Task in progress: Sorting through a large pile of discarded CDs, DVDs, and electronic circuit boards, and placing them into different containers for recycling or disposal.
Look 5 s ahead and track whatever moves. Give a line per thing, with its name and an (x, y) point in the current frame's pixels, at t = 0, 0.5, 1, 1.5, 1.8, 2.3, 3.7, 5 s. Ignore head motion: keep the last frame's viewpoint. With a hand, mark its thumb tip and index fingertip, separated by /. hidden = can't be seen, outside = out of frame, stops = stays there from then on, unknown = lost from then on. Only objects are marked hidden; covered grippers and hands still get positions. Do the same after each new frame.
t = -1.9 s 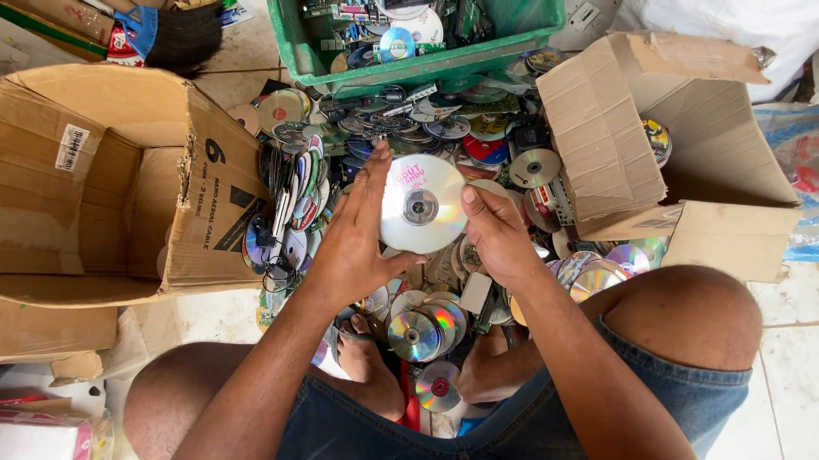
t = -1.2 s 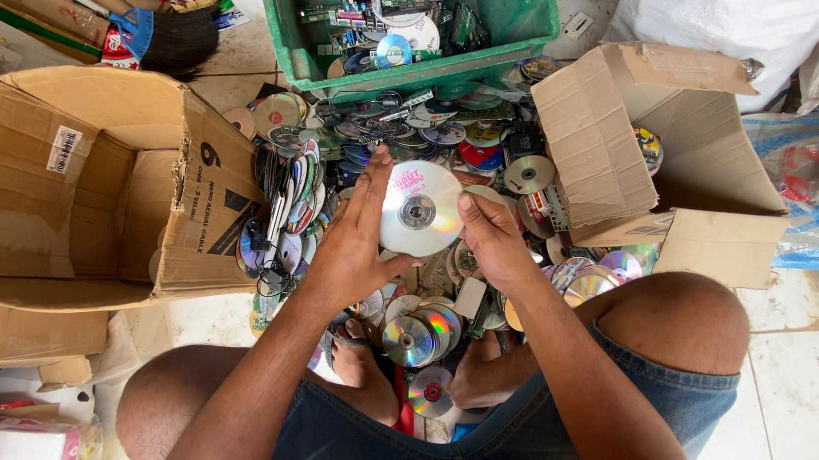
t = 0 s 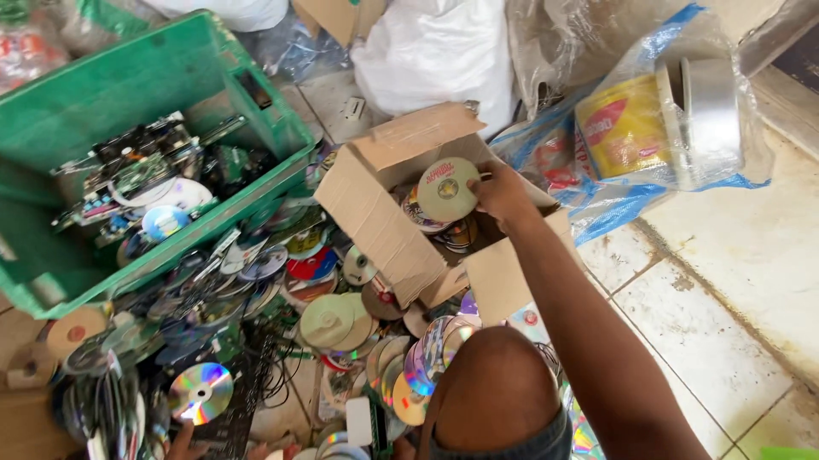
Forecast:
white disc with pink lettering: (448, 188) (436, 203) stops
yellow-labelled disc: (328, 321) (328, 321) (328, 321) (328, 321) (328, 321) (327, 330) outside outside
right hand: (467, 179)/(472, 172) (461, 197)/(466, 196) (450, 173)/(466, 169) (329, 322)/(337, 309) (323, 357)/(318, 326) (324, 343)/(324, 335) (113, 454)/(119, 434) outside

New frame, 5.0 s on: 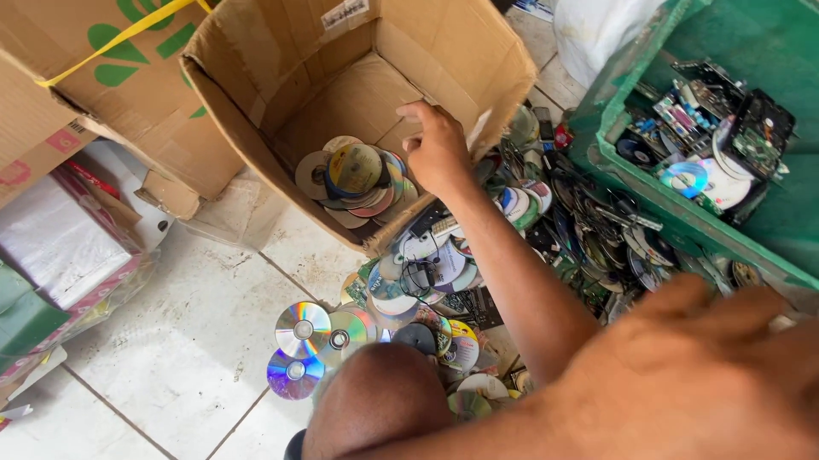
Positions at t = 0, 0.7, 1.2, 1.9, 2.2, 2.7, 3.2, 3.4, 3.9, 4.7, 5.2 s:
teal and white Logitech disc: hidden (649, 390) (649, 390) (638, 377) (679, 424) (752, 436) (749, 421) (756, 423) (790, 405) outside (808, 448)
left hand: (790, 393)/(768, 386) (699, 335)/(696, 307) (605, 388)/(607, 346) (610, 393)/(606, 351) (634, 392)/(630, 345) (727, 372)/(706, 378) (692, 375)/(693, 375) (705, 380)/(704, 379) (734, 398)/(725, 377) (578, 318)/(571, 305) (538, 311)/(535, 299)
right hand: (417, 142)/(398, 114) (563, 342)/(565, 330) (591, 360)/(620, 359) (598, 381)/(621, 367) (680, 394)/(679, 368) (754, 442)/(778, 407) (748, 433)/(769, 410) (755, 435)/(773, 411) (790, 443)/(784, 417) outside outside

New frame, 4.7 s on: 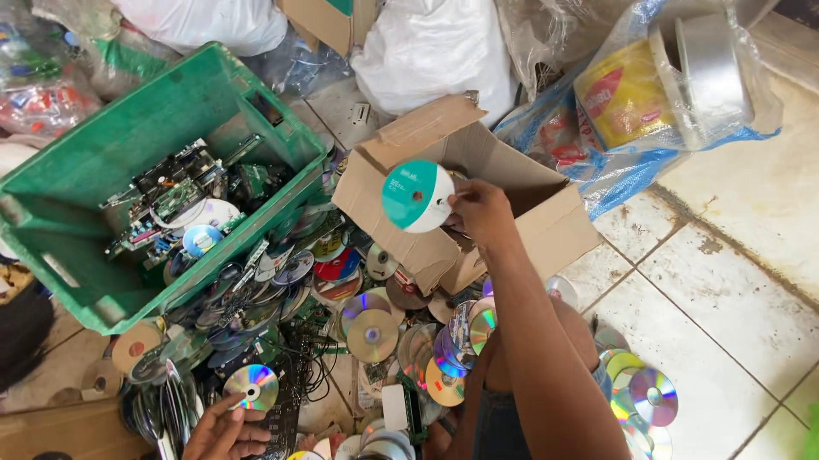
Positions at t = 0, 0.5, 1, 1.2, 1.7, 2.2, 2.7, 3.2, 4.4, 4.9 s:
teal and white Logitech disc: (418, 195) (450, 195) (442, 197) (442, 197) (442, 197) (442, 197) (442, 197) (442, 197) hidden hidden
colourful cartoon disc: (372, 335) (372, 335) (372, 335) (372, 335) (372, 335) (339, 328) (221, 431) (224, 423) (433, 199) (433, 196)
left hand: (237, 411)/(244, 396) (256, 415)/(260, 401) unknown
right hand: (454, 197)/(450, 194) (471, 205)/(475, 208) (455, 182)/(455, 173) (400, 202)/(396, 194) (361, 374)/(351, 325) (327, 333)/(339, 320) (243, 422)/(240, 382) (256, 423)/(239, 386) (456, 198)/(459, 198) (456, 187)/(464, 194)

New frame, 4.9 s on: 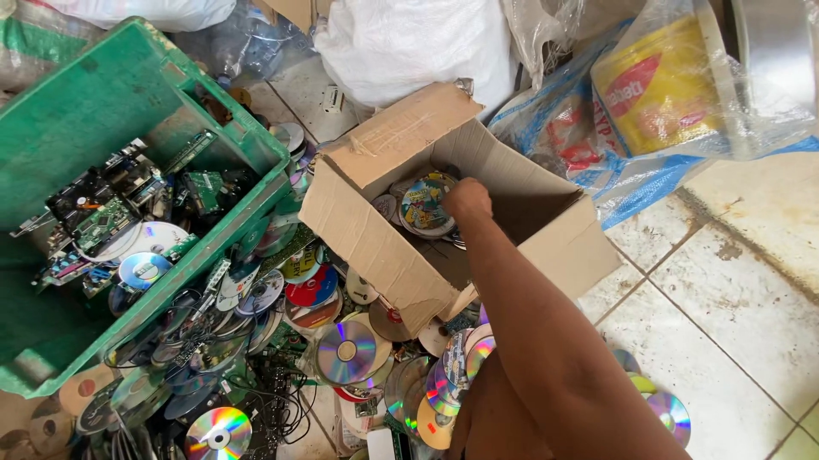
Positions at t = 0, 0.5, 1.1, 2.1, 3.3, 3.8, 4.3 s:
white disc with green mark: (346, 351) (346, 351) (346, 351) outside (450, 199) (432, 201) (419, 204)
right hand: (456, 193)/(464, 200) (379, 188)/(379, 183) (365, 379)/(330, 363) outside (470, 190)/(478, 174) (454, 193)/(460, 193) (427, 163)/(427, 159)

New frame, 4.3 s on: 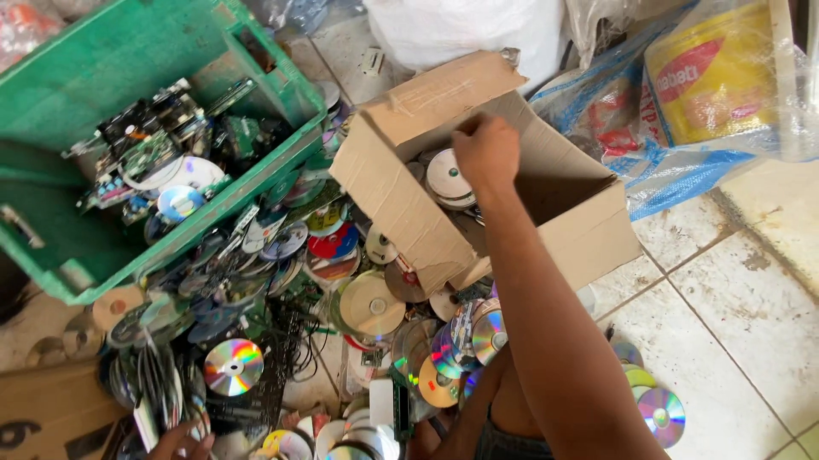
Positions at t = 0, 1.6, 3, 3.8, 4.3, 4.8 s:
dark grey disc: (375, 305) (210, 419) (460, 144) (464, 164) stops
left hand: (209, 436)/(201, 422) outside unknown
right hand: (458, 135)/(459, 132) (221, 447)/(206, 417) (488, 138)/(491, 130) (485, 136)/(489, 130) (354, 317)/(343, 289) (369, 348)/(350, 316)

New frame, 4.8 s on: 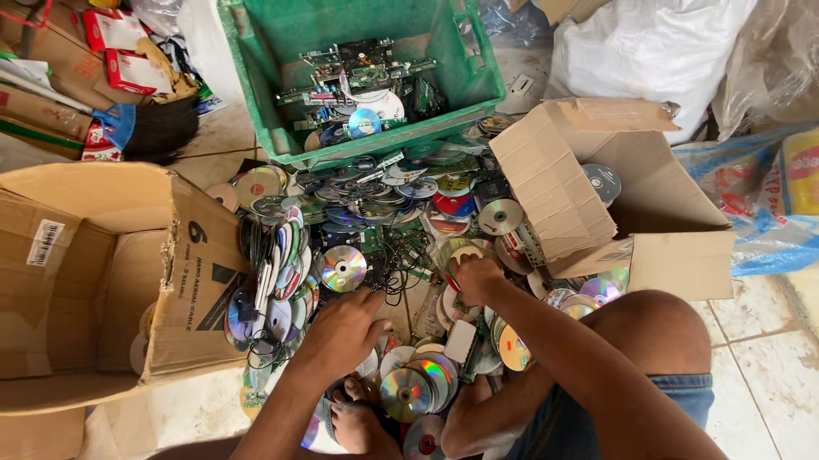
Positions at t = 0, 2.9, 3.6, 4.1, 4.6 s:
purple disc: hidden (466, 273) (466, 273) (465, 267) (375, 277)
right hand: (465, 297)/(457, 266) (496, 220)/(498, 215) (447, 316)/(436, 284) (454, 288)/(443, 273) (401, 268)/(389, 229)

